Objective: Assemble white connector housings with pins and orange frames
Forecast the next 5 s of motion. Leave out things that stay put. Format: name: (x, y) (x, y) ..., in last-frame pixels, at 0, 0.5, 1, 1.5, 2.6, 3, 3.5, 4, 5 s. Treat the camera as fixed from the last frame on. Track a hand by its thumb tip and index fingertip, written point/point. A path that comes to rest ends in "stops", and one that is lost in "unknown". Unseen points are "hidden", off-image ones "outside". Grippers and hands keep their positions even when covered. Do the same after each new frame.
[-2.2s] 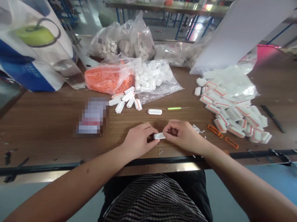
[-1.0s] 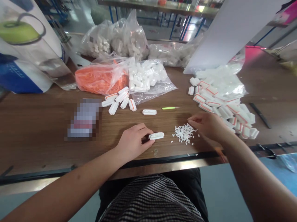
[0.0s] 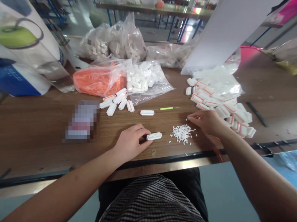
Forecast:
small white pin: (187, 119) (179, 123) (155, 135) hidden hidden hidden hidden hidden hidden
small white pin: hidden hidden hidden hidden (195, 130) (160, 134) hidden hidden hidden
right hand: (189, 118)/(188, 120) (181, 123)/(182, 126) (157, 134)/(159, 138) (157, 137)/(159, 141) (197, 130)/(196, 132) (163, 135)/(163, 140) (156, 135)/(159, 140) (159, 138)/(156, 139) (190, 126)/(189, 129)

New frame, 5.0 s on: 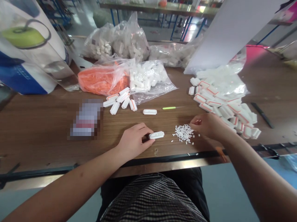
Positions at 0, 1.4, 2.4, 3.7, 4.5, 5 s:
small white pin: hidden (190, 122) (161, 131) hidden hidden hidden
right hand: (193, 125)/(192, 129) (193, 122)/(191, 125) (164, 132)/(165, 136) (160, 135)/(160, 140) (200, 129)/(196, 131) (201, 127)/(198, 131)

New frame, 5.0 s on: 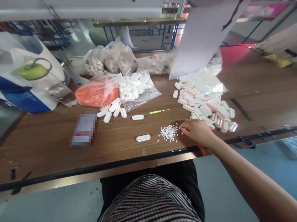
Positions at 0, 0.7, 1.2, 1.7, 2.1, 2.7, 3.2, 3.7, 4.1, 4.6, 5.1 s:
small white pin: hidden hidden hidden hidden hidden (179, 126) (146, 137) hidden hidden hidden hidden
right hand: (184, 127)/(182, 131) (182, 127)/(180, 128) (184, 127)/(181, 126) (183, 127)/(183, 129) (184, 126)/(183, 128) (180, 127)/(181, 128) (147, 137)/(148, 141) (147, 139)/(146, 139) (168, 126)/(167, 127) (181, 124)/(178, 126) (179, 123)/(179, 126)

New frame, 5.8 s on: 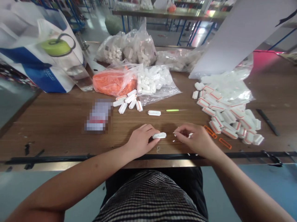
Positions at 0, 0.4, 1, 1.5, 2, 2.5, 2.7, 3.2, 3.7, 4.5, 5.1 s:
small white pin: (174, 133) (161, 134) hidden hidden hidden hidden hidden hidden hidden hidden hidden
small white pin: hidden hidden hidden hidden hidden hidden hidden hidden (199, 130) (192, 128) (162, 133)
right hand: (177, 133)/(176, 136) (163, 134)/(163, 137) (162, 137)/(162, 141) (201, 131)/(200, 133) (204, 130)/(200, 129) (202, 129)/(201, 133) (202, 130)/(198, 131) (203, 131)/(199, 133) (202, 131)/(200, 134) (193, 129)/(192, 130) (163, 133)/(164, 137)

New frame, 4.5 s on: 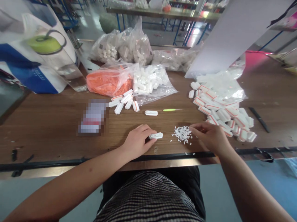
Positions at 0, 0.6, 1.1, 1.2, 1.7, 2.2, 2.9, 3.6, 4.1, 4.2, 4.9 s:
small white pin: (189, 128) (159, 134) hidden hidden hidden hidden hidden hidden hidden hidden hidden
small white pin: hidden hidden hidden hidden hidden hidden (198, 133) (174, 135) (159, 134) (159, 134) hidden
right hand: (190, 128)/(188, 130) (160, 133)/(161, 138) (163, 135)/(161, 137) (162, 136)/(161, 139) (199, 134)/(197, 136) (200, 134)/(198, 136) (201, 133)/(199, 133) (178, 134)/(177, 138) (161, 134)/(161, 138) (161, 134)/(160, 138) (161, 137)/(159, 139)

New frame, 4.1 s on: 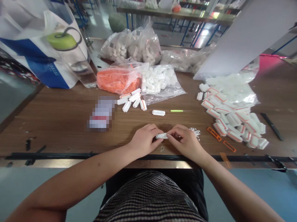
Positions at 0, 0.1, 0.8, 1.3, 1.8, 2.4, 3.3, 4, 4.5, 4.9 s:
small white pin: hidden hidden hidden hidden hidden (202, 145) (199, 144) (168, 133) hidden hidden
right hand: (169, 134)/(168, 138) (168, 133)/(167, 138) (169, 136)/(166, 138) (198, 138)/(195, 140) (203, 153)/(202, 158) (204, 146)/(203, 150) (200, 143)/(200, 147) (170, 133)/(170, 138) (170, 135)/(168, 139) (194, 133)/(191, 137)

